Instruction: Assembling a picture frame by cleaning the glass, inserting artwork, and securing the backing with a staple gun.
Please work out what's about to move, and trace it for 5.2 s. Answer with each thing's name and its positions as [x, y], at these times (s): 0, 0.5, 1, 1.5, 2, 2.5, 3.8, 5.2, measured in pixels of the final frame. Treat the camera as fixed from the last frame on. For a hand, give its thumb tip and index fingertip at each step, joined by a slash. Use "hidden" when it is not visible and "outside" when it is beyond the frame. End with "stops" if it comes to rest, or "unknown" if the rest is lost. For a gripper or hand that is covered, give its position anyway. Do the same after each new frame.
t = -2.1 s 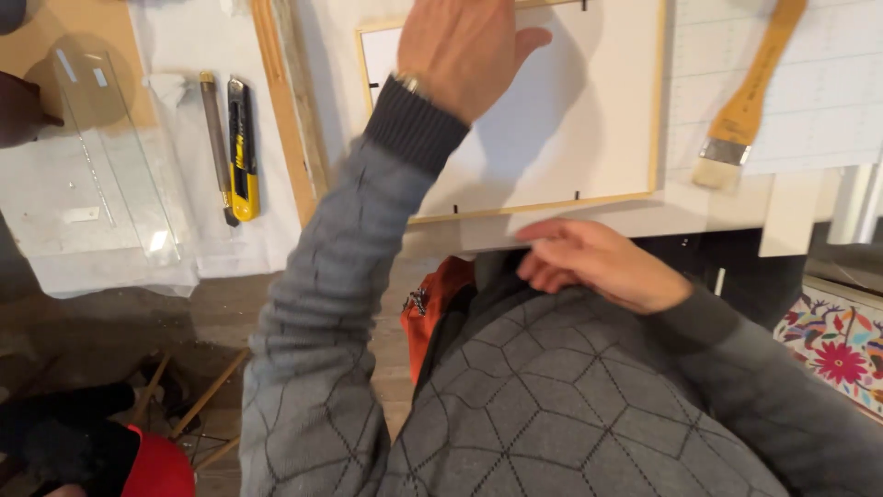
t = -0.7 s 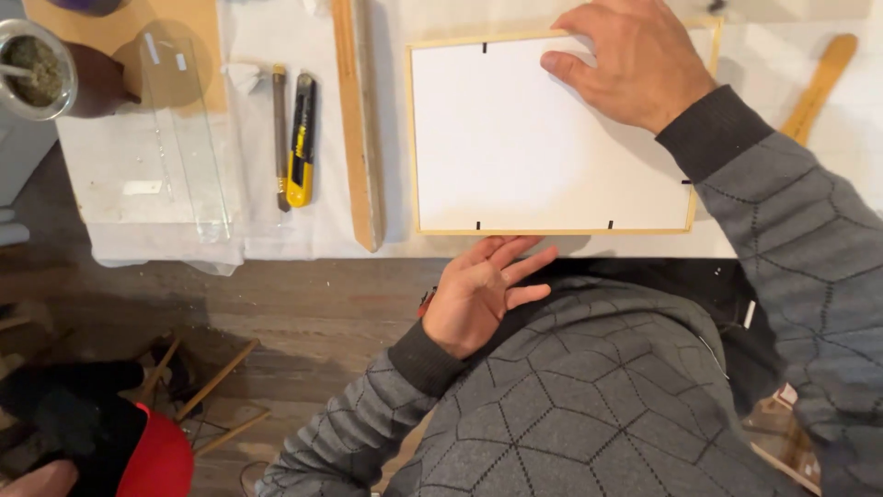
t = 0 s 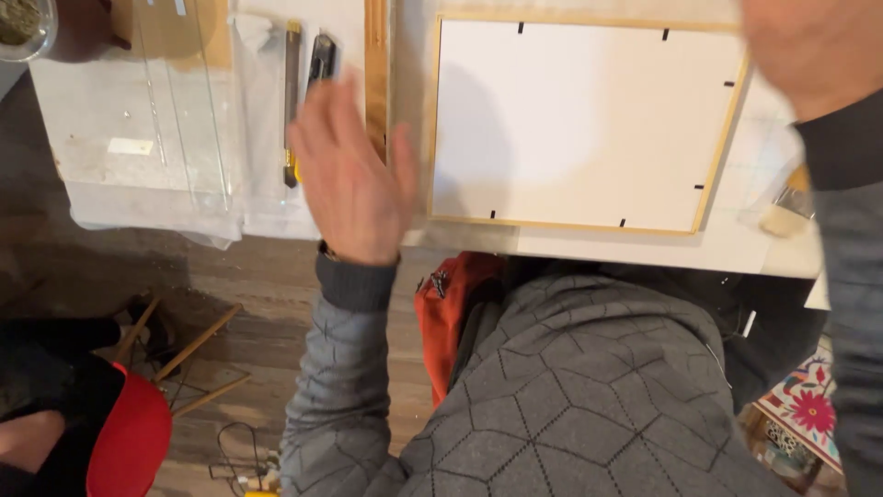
long wooden block: [378, 69] [386, 76] [365, 85] [337, 101] [329, 101] [334, 106] [310, 187] [297, 195]
blue staple gun: hidden outside [601, 35] [474, 96] [437, 98] [438, 95] [438, 212] [411, 223]
left hand: [403, 136]/[363, 95] [423, 134]/[380, 93] [420, 122]/[373, 80] [413, 123]/[368, 94] [416, 122]/[368, 102] [415, 119]/[368, 91] [400, 211]/[349, 167] [393, 222]/[347, 174]

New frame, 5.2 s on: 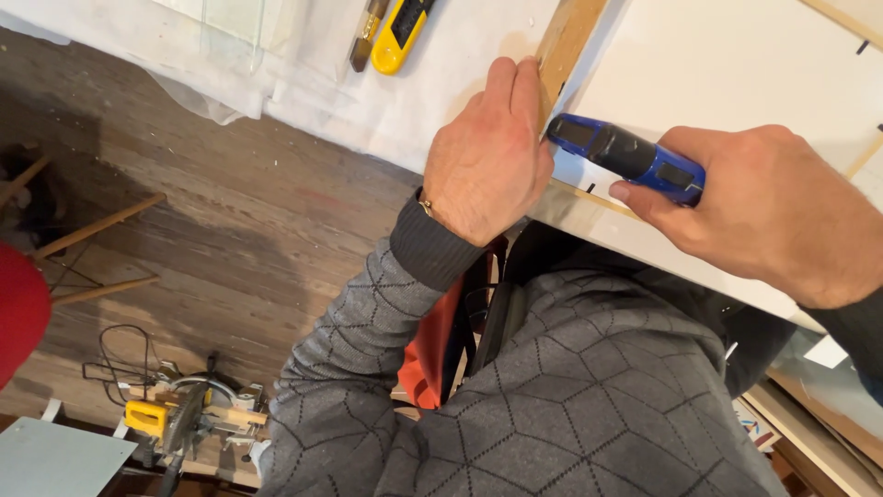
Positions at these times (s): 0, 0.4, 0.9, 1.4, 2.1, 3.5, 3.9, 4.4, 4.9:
wooden picture frame with blue artwork and white backing: [717, 104] [717, 104] [717, 104] [717, 104] [808, 225] [830, 433] [854, 426] [852, 304] [844, 296]
long wooden block: [568, 48] [598, 7] outside outside [527, 26] stops
blue staple gun: [625, 159] [660, 142] hidden hidden hidden outside stops
left hand: [538, 145]/[528, 58] [543, 139]/[539, 58] [529, 116]/[528, 62] [566, 86]/outside [640, 160]/[645, 114] [738, 353]/[817, 282] [747, 315]/[817, 302] [753, 214]/[808, 152] [757, 192]/[780, 166]
right hand: [625, 196]/[673, 197] [644, 185]/[701, 172] unknown

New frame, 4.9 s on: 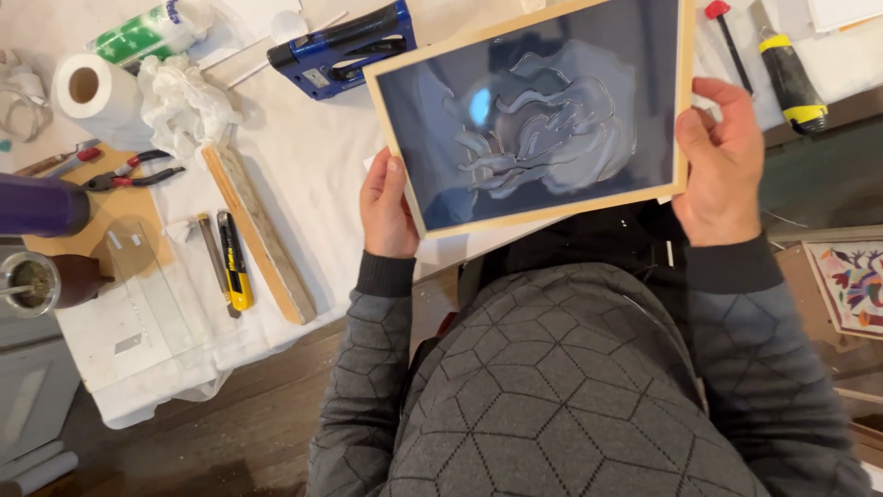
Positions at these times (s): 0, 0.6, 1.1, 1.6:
wooden picture frame with blue artwork and white backing: [535, 119] [585, 31] [558, 50] [697, 123]
left hand: [394, 163]/[402, 141] [514, 183]/[518, 159] [525, 180]/[531, 167] [539, 125]/[549, 76]
right hand: [687, 117]/[698, 92] outside outside unknown

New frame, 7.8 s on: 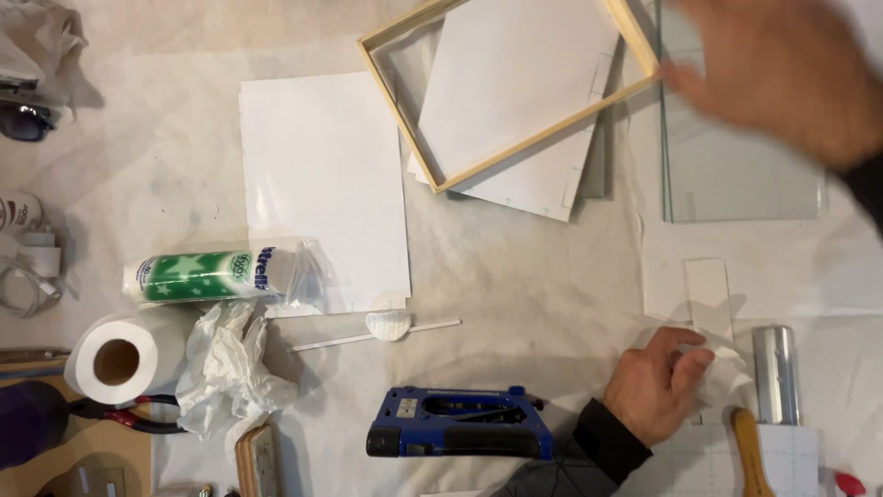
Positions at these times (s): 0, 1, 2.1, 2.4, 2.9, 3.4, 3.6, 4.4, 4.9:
empty wooden frame: [508, 76] [508, 76] [465, 103] [455, 110] [530, 343] outside outside outside outside
flat brush with wooden handle: [751, 463] [751, 463] [751, 463] [751, 463] [751, 463] [751, 463] [751, 463] [751, 463] [797, 494]
left hand: [705, 353]/[693, 341] [713, 358]/[711, 350] [446, 171]/[439, 174] [431, 163]/[427, 155] outside outside outside outside outside
right hand: [668, 103]/[673, 34] outside outside outside outside outside outside outside outside

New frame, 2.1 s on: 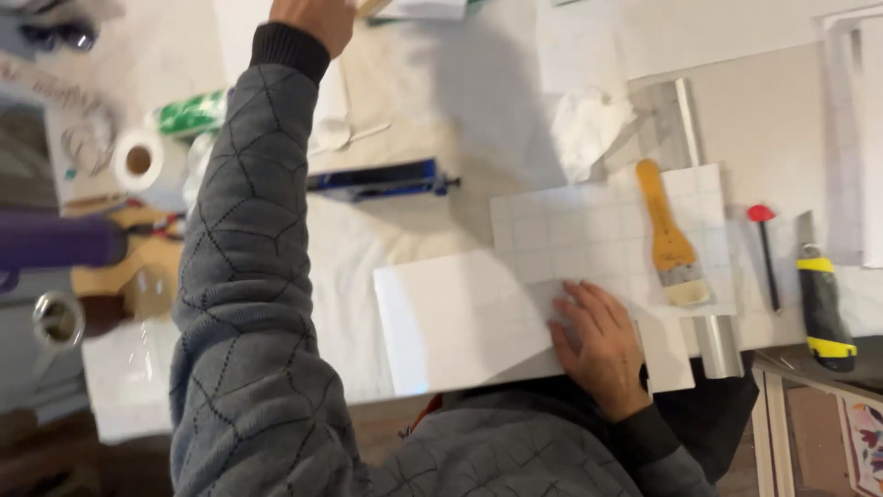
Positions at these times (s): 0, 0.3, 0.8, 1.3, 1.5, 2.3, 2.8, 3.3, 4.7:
empty wooden frame: outside outside [405, 108] [486, 312] [463, 319] [448, 299] [440, 297] stops
grid-printed paper sheet: [607, 242] [607, 242] [607, 242] [607, 242] [607, 242] [611, 253] [630, 246] [663, 247] [648, 273]
flat brush with wooden handle: [669, 237] [669, 237] [669, 237] [669, 237] [669, 237] [669, 237] [693, 230] [725, 233] [716, 247]
left hand: [343, 7]/[341, 13] [343, 15]/[338, 8] [387, 47]/[393, 43] [404, 407]/[404, 401] [389, 391]/[392, 387] [379, 374]/[387, 365] [375, 371]/[383, 362] [393, 371]/[379, 372] [561, 76]/[555, 50]
right hand: [559, 320]/[564, 301] [556, 320]/[563, 298] [565, 317]/[570, 296] [671, 296]/[624, 277] [596, 309]/[588, 286] [571, 328]/[581, 296] [582, 321]/[596, 294] [614, 314]/[630, 290] [573, 148]/[576, 132]

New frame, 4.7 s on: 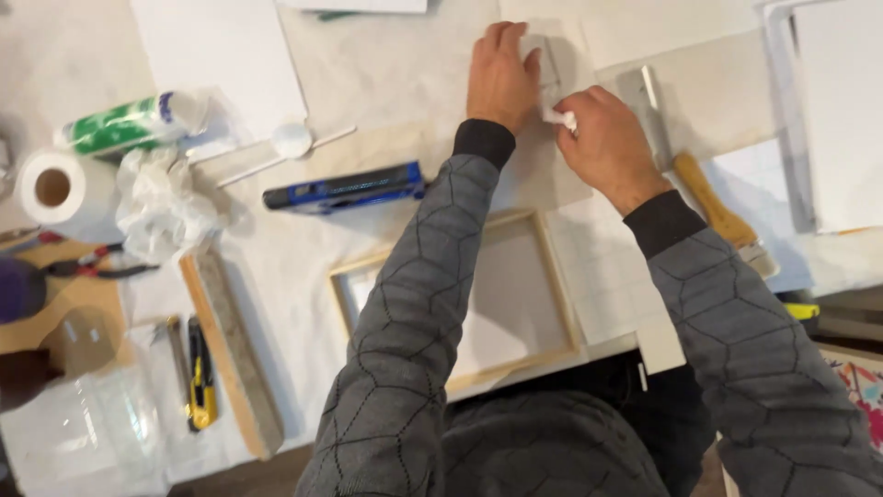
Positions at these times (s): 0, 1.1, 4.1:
small crumpled white tissue: [561, 119] outside hidden
left hand: [537, 54]/[528, 27] [526, 37]/outside [514, 27]/outside
right hand: [558, 128]/[560, 111] outside unknown

